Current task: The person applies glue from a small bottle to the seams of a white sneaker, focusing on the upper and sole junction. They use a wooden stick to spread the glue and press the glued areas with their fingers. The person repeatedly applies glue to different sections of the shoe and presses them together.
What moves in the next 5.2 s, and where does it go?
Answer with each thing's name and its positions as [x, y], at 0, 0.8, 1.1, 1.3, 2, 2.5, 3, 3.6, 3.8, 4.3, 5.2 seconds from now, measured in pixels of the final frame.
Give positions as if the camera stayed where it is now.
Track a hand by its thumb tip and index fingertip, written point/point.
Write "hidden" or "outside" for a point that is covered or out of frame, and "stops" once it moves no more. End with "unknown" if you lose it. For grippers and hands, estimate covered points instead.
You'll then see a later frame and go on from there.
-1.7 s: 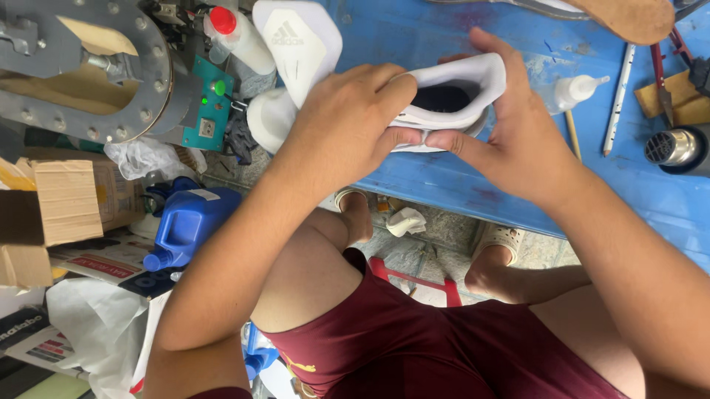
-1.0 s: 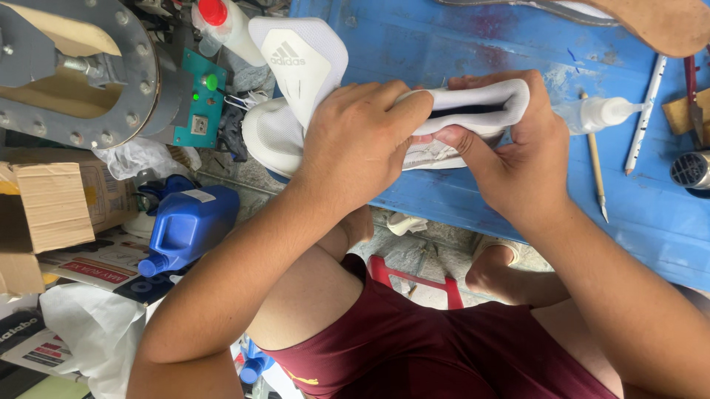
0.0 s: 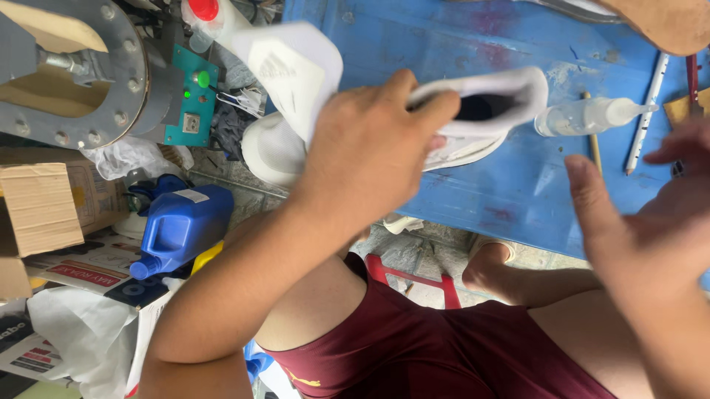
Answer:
white Adidas sneaker: [394, 124] [406, 116] [405, 128] [415, 133] [406, 137] stops
small clear glue bottle: [585, 116] [584, 153] [582, 137] [568, 138] [568, 148] [558, 151] [531, 171] [526, 178] [513, 191] stops
left hand: [438, 139]/[438, 114] [476, 134]/[458, 104] [472, 124]/[441, 108] [476, 129]/[444, 110] [465, 115]/[443, 103] [461, 114]/[444, 105] [451, 119]/[445, 104] [434, 121]/[439, 104] [436, 122]/[440, 103] [434, 116]/[450, 81] [418, 148]/[406, 143]
right hand: [570, 166]/[662, 124] [569, 183]/[575, 135] [574, 159]/[589, 122] [550, 159]/[572, 124] [538, 164]/[566, 122] [531, 170]/[558, 128] [512, 191]/[532, 150] [501, 198]/[527, 157] [492, 207]/[515, 165] [490, 208]/[513, 169] [496, 204]/[510, 163]

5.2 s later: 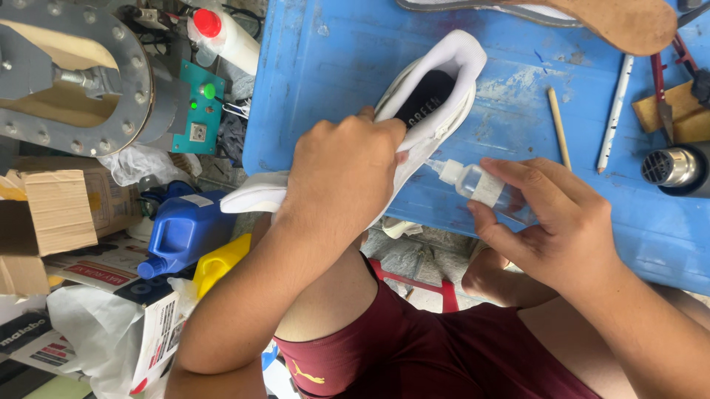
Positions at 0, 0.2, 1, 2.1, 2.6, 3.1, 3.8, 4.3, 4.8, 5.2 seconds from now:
white Adidas sneaker: [388, 144] [392, 141] [393, 134] [392, 109] stops
small clear glue bottle: [485, 188] [483, 189] [452, 219] [461, 194] [458, 201] [453, 213] [449, 220] [459, 209] [456, 216] [445, 223]
left hand: [400, 152]/[388, 147] [387, 151]/[387, 145] [386, 143]/[384, 140] [390, 174]/[365, 165] [389, 172]/[365, 163] [387, 167]/[361, 166] [383, 160]/[359, 164] [400, 195]/[365, 150] [382, 178]/[374, 154] [376, 170]/[367, 155]
right hand: [478, 204]/[488, 164] [473, 205]/[488, 165] [444, 238]/[454, 194] [457, 216]/[460, 174] [453, 214]/[460, 174] [443, 236]/[451, 191] [441, 239]/[448, 197] [452, 227]/[458, 186] [448, 239]/[455, 197] [440, 243]/[449, 202]

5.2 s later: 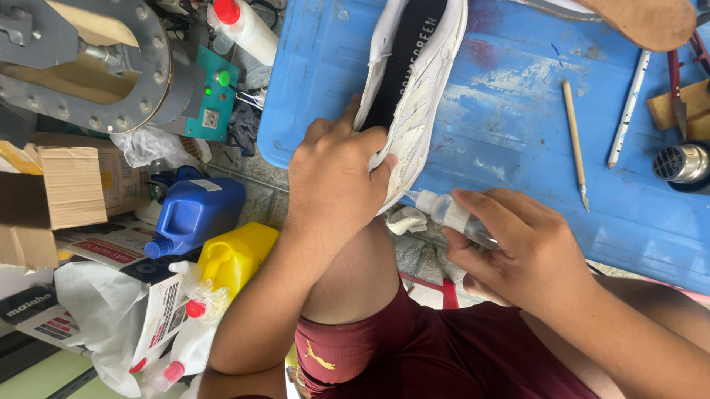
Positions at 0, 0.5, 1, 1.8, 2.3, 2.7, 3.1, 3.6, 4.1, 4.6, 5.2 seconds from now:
white Adidas sneaker: [405, 98] [405, 96] [404, 98] [399, 101] [405, 99] [403, 100] [393, 107] [393, 111] [336, 154] [335, 168] [329, 171]
small clear glue bottle: [456, 215] [454, 219] [455, 215] [455, 219] [441, 224] [438, 228] [516, 204] [526, 190] [531, 175] [514, 189] [516, 193]
left hand: [389, 160]/[382, 145] [384, 155]/[379, 144] [373, 159]/[371, 133] [387, 190]/[366, 147] [381, 177]/[373, 144] [378, 175]/[369, 140] [369, 160]/[384, 127] [375, 148]/[417, 140] [406, 207]/[446, 168] [418, 222]/[428, 198] [414, 216]/[415, 209]
right hand: [450, 235]/[461, 193] [448, 237]/[457, 195] [449, 233]/[458, 193] [446, 238]/[454, 198] [432, 243]/[440, 202] [433, 247]/[435, 205] [508, 229]/[505, 187] [515, 217]/[517, 172] [522, 200]/[524, 158] [524, 203]/[508, 169] [552, 206]/[513, 172]

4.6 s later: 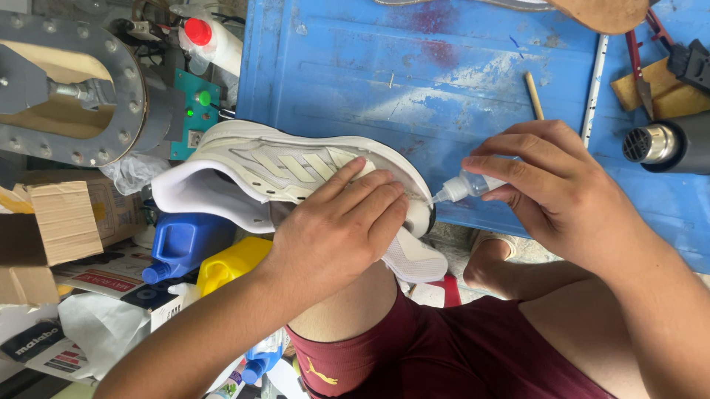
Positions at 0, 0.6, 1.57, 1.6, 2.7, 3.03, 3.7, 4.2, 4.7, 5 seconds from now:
white Adidas sneaker: [300, 180] [294, 183] [297, 190] [297, 190] [304, 188] [307, 187] [316, 186] [320, 190] stops
small clear glue bottle: [479, 183] [480, 187] [481, 190] [482, 190] [491, 119] stops
left hand: [388, 225]/[396, 200] [384, 219]/[385, 212] [384, 221]/[373, 220] [383, 221]/[372, 221] [385, 219]/[388, 208] [382, 224]/[375, 230] [329, 224]/[365, 170] [368, 206]/[380, 177] [373, 208]/[382, 188] [366, 213]/[379, 188]
right hand: [494, 195]/[471, 164] [519, 197]/[473, 167] [501, 215]/[475, 171] [509, 204]/[476, 168] [387, 172]/[402, 166] [385, 165]/[398, 161] [401, 160]/[408, 161] [403, 165]/[408, 164] [397, 159]/[406, 158] [394, 168]/[406, 151]

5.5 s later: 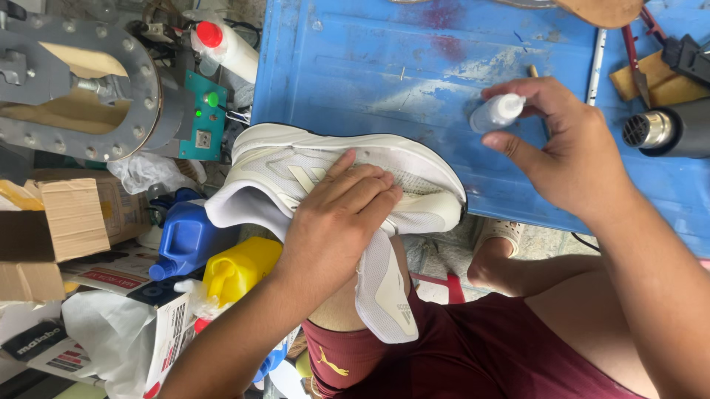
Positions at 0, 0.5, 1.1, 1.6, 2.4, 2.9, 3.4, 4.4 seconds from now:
small clear glue bottle: [496, 114] [471, 131] [471, 148] [479, 163] [468, 156] [419, 139] [395, 136] [402, 147]
left hand: [377, 214]/[397, 190] [382, 217]/[396, 196] [383, 216]/[395, 199] [386, 216]/[390, 204] [384, 218]/[380, 209] [365, 221]/[381, 183] [365, 206]/[367, 190] [366, 215]/[359, 211]
right hand: [481, 146]/[497, 95] [499, 144]/[445, 118] [493, 152]/[449, 137] [505, 176]/[462, 152] [497, 167]/[449, 144] [439, 151]/[403, 124] [407, 149]/[375, 126] [417, 158]/[386, 139]

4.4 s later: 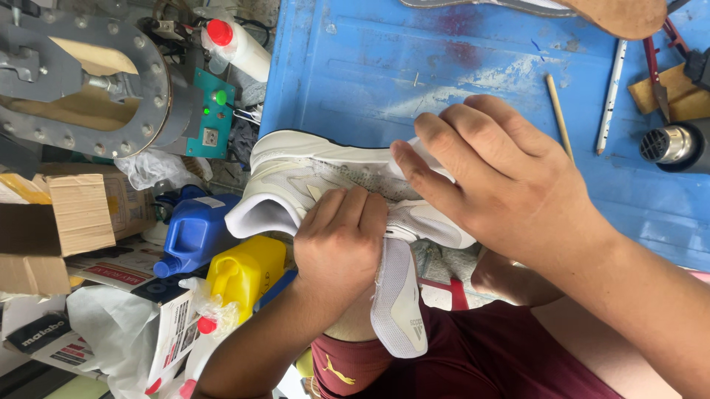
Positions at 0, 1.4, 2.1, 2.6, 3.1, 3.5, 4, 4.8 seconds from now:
small clear glue bottle: [419, 154] [428, 166] [442, 161] [449, 154] [532, 113] stops
left hand: [377, 219]/[371, 216] [378, 224]/[371, 221] [389, 217]/[395, 193] [383, 222]/[382, 211] [380, 228]/[416, 191] [511, 271]/[450, 210] [464, 257]/[465, 203] [437, 249]/[434, 245]
right hand: [435, 166]/[404, 145] [441, 174]/[412, 150] [450, 169]/[423, 151] [460, 169]/[426, 146] [515, 128]/[546, 89] [543, 176]/[547, 166] [477, 194]/[456, 183] [459, 187]/[456, 172]

